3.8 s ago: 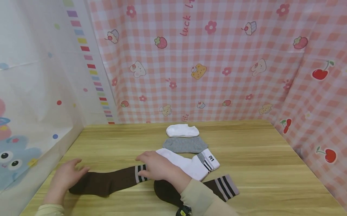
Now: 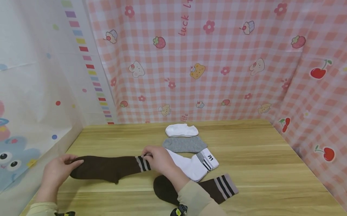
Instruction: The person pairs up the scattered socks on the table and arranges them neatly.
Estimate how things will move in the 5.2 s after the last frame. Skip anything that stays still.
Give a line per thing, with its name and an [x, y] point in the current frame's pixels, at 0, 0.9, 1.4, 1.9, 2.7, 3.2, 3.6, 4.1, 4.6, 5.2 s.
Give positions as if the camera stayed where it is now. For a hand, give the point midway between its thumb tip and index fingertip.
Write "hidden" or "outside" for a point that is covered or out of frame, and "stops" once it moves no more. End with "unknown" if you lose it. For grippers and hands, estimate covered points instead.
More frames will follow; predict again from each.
brown sock with striped cuff: [113, 168] [125, 168] [139, 168] [154, 165] [185, 181] [194, 193] [196, 196] stops
left hand: [84, 157] [99, 151] [112, 150] [124, 150] [152, 161] [161, 171] [163, 175] [161, 177] [161, 176] [159, 175]
right hand: [144, 154] [157, 153] [171, 153] [187, 152] [215, 164] [224, 174] [225, 178] [222, 178] [222, 177] [221, 175]

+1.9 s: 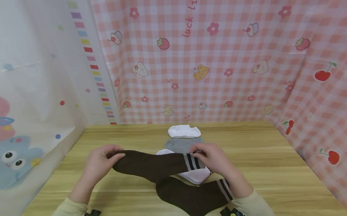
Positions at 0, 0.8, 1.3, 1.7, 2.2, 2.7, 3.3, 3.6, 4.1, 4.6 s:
brown sock with striped cuff: [157, 166] [188, 182] [197, 194] [199, 197] stops
left hand: [127, 151] [155, 162] [164, 171] [166, 176] [164, 178] [163, 177] [161, 176] stops
right hand: [190, 153] [219, 166] [227, 176] [228, 180] [225, 180] [224, 179] [223, 176] stops

